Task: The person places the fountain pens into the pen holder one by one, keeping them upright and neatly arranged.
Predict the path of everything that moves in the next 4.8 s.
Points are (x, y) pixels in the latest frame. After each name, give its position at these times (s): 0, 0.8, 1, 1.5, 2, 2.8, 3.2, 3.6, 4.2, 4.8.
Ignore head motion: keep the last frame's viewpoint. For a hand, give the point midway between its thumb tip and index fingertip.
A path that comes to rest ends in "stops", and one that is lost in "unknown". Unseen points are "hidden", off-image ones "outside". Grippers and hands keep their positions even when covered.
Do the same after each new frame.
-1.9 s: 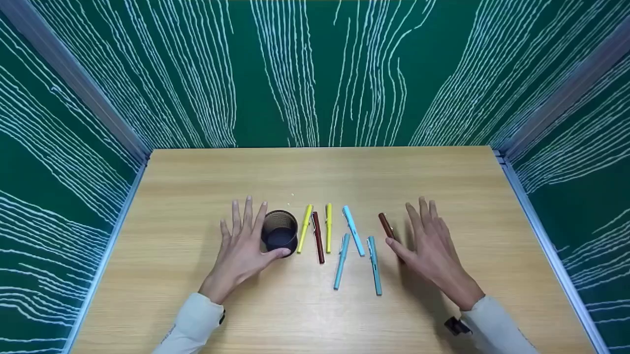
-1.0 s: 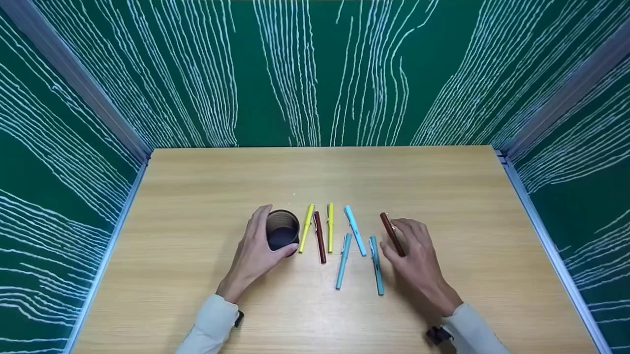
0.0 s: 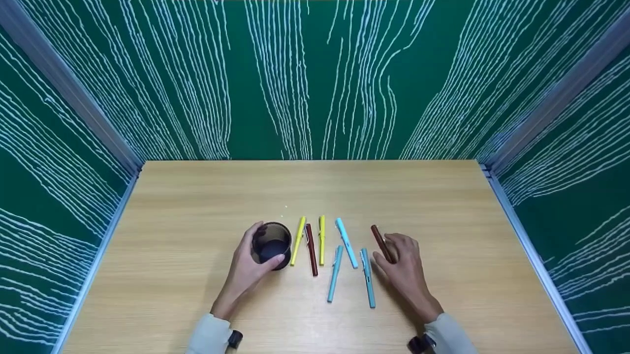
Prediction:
dark red fountain pen: (383, 246) (382, 245) (383, 244) (381, 241) (381, 236) (368, 224) (361, 223) (350, 221) (335, 220) (320, 218)
right hand: (392, 244) (391, 241) (391, 241) (393, 241) (392, 237) (381, 227) (373, 223) (364, 217) (348, 215) (332, 214)

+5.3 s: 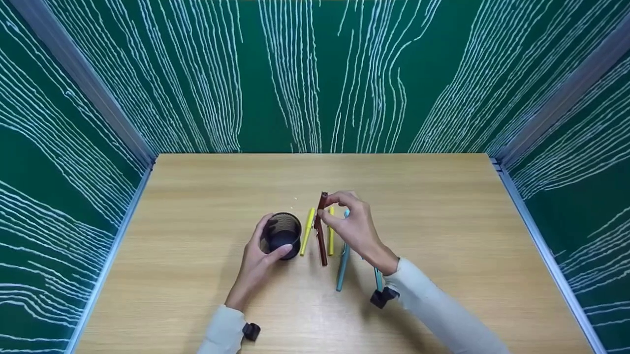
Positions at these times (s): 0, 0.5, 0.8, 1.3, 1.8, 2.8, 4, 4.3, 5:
dark red fountain pen: (320, 209) (308, 215) (305, 215) (298, 217) (294, 226) (293, 230) (281, 226) stops
right hand: (332, 207) (320, 212) (317, 212) (311, 214) (305, 223) (311, 227) (372, 243) (379, 248) (384, 251)

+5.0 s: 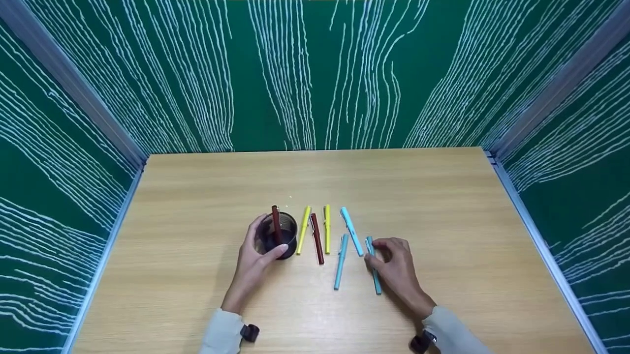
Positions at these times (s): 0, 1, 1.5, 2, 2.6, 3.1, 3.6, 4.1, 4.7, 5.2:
teal fountain pen: (374, 265) (377, 251) (393, 244) (390, 237) (372, 222) (359, 218) (358, 222) (361, 228) (369, 226) (349, 221)
right hand: (381, 247) (386, 251) (394, 241) (393, 232) (385, 221) (378, 220) (372, 218) (367, 216) (363, 217) (353, 215)

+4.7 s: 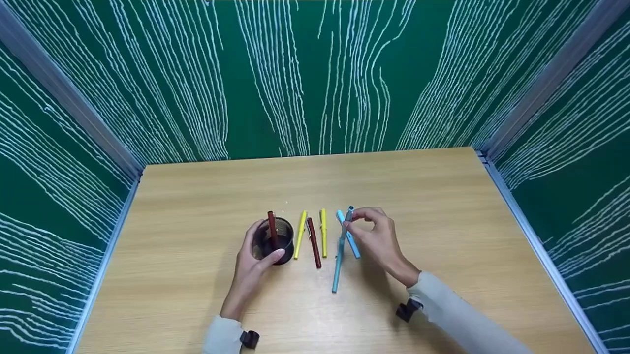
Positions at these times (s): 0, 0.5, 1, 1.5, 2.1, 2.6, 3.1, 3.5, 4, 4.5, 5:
teal fountain pen: (346, 222) (338, 220) (327, 217) (323, 210) (314, 211) (309, 214) (304, 214) (300, 216) (296, 218) (292, 228) (289, 234)
right hand: (358, 219) (348, 217) (339, 214) (333, 207) (325, 209) (320, 211) (315, 211) (312, 213) (308, 215) (305, 225) (300, 235)

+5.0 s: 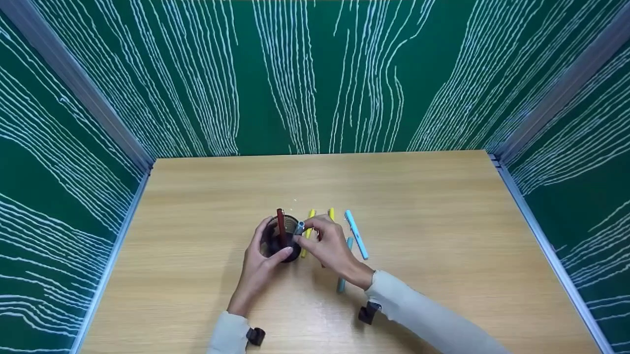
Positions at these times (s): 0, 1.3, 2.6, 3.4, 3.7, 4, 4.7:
light blue fountain pen: (356, 234) (356, 234) (356, 234) (355, 229) (355, 230) (356, 228) (361, 222)
right hand: (309, 234) (323, 235) (356, 226) (361, 221) (362, 221) (364, 222) (368, 224)

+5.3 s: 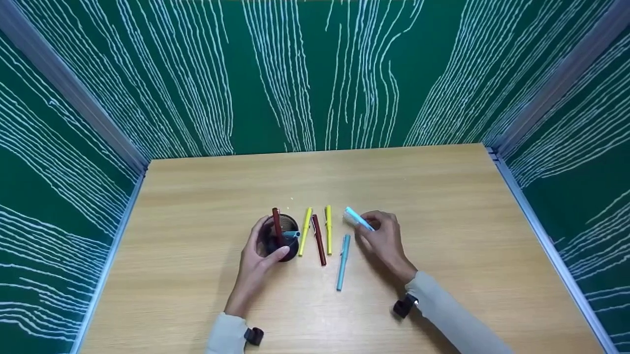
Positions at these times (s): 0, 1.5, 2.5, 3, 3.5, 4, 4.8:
light blue fountain pen: (361, 220) (339, 222) (316, 226) (309, 220) (305, 218) (301, 225) (289, 233)
right hand: (371, 221) (350, 224) (327, 228) (319, 221) (316, 215) (312, 223) (319, 231)

